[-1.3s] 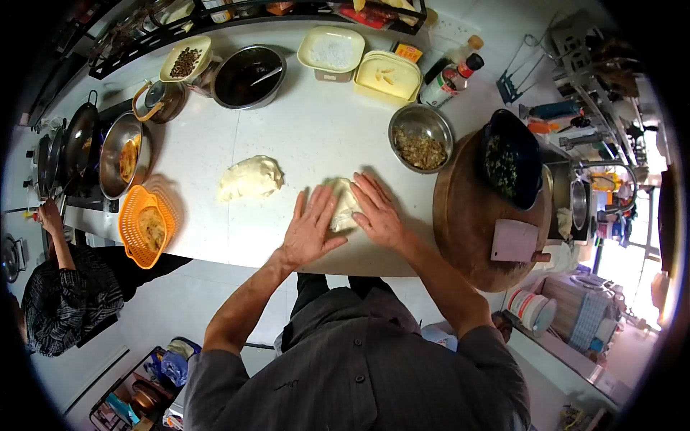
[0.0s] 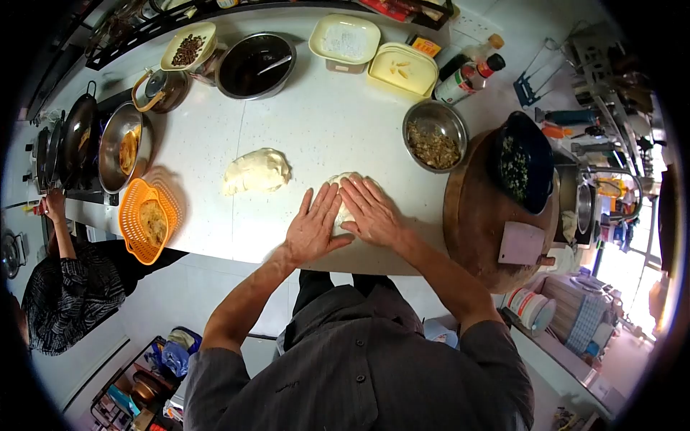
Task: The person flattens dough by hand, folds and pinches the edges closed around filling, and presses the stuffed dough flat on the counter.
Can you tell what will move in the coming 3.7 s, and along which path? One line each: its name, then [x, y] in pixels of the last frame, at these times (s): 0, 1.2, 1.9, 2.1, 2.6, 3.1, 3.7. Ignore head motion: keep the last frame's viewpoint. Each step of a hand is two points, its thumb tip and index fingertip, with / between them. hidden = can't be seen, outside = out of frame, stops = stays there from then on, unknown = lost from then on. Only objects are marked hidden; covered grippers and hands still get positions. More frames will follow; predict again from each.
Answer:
left hand: [349, 241]/[338, 193] [348, 247]/[342, 201] [349, 263]/[345, 219] [349, 262]/[344, 215] [347, 253]/[343, 206] [344, 240]/[335, 191] [344, 232]/[333, 183]
right hand: [343, 227]/[344, 188] [348, 239]/[348, 201] [358, 247]/[355, 212] [359, 251]/[356, 213] [356, 248]/[354, 206] [344, 229]/[341, 185] [349, 222]/[347, 179]

